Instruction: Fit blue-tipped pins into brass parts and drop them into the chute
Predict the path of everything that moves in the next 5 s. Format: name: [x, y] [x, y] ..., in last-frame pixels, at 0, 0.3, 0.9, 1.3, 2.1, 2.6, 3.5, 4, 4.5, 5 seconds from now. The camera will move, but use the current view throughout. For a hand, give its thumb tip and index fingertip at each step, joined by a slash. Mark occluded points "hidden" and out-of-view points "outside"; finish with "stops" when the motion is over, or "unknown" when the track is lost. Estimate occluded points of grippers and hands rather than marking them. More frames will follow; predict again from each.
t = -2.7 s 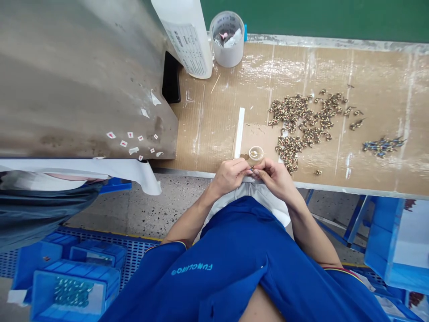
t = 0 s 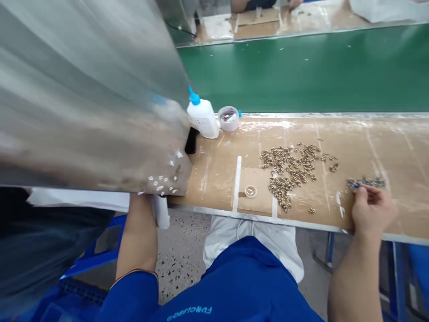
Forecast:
thin glue applicator stick: [252, 191] [252, 191] [252, 191] [252, 191] [252, 191] [251, 191] [255, 191] [252, 200] stops
right hand: [356, 185]/[357, 189] [352, 184]/[357, 190] [352, 190]/[355, 191] [353, 193]/[357, 191] [270, 194]/[273, 188] [252, 190]/[250, 191] [259, 188]/[256, 192] [256, 196]/[253, 200] [253, 199]/[250, 203] [252, 200]/[248, 204]

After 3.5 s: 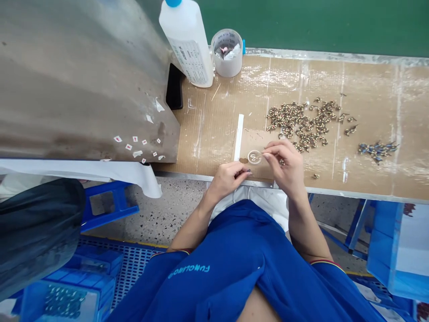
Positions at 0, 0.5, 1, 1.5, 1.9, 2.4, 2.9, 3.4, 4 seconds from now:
thin glue applicator stick: [259, 157] [255, 167] [254, 169] [254, 170] [262, 158] [256, 157] stops
right hand: [266, 153]/[262, 158] [261, 163]/[257, 167] [258, 166]/[253, 170] [256, 167]/[252, 171] [267, 159]/[261, 162] [297, 137]/[291, 137] [293, 134]/[287, 135] [306, 137]/[301, 135] [291, 141]/[288, 143]

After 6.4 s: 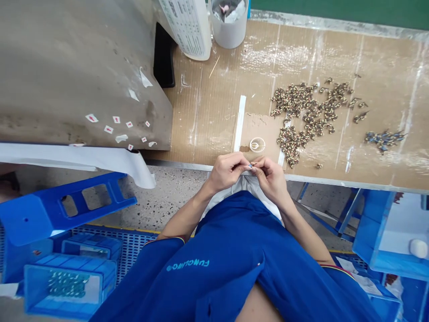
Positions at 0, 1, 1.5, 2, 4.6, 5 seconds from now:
pile of blue-tipped pins: [385, 140] [385, 140] [385, 140] [385, 140] [399, 130] [392, 134]
right hand: [250, 167]/[252, 172] [252, 165]/[253, 170] [258, 161]/[256, 164] [251, 162]/[252, 166] [372, 120]/[421, 114] [359, 133]/[415, 122]

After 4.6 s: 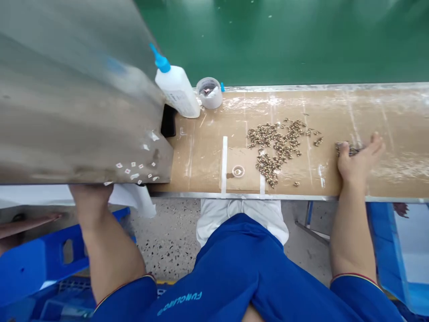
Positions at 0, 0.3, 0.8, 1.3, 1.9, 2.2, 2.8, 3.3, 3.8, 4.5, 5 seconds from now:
blue-tipped pin: hidden [113, 210] [199, 183] [231, 183] [235, 186] stops
thin glue applicator stick: [239, 172] [239, 172] [239, 172] [239, 172] [240, 172] [235, 172] [247, 171] [242, 181] [241, 182] [241, 170] [238, 172]
right hand: [332, 143]/[368, 135] [329, 153]/[369, 140] [348, 167]/[373, 155] [251, 175]/[252, 165] [242, 171]/[240, 175] [236, 170]/[236, 173] [249, 166]/[248, 172] [246, 175]/[244, 179] [243, 178]/[242, 183] [241, 167]/[240, 172] [294, 155]/[294, 156]

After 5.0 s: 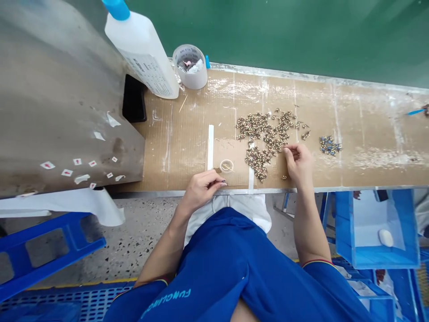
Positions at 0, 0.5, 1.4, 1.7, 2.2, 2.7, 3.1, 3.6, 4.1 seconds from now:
small brass part: [285, 147] [282, 159] [231, 182] [231, 182] [228, 186] stops
right hand: [284, 148]/[284, 150] [282, 162]/[281, 160] [231, 183]/[230, 182] [230, 184]/[229, 185] [229, 188]/[229, 192] [230, 185]/[228, 186] [228, 185]/[227, 185] [229, 184]/[230, 188] [226, 185]/[231, 192]

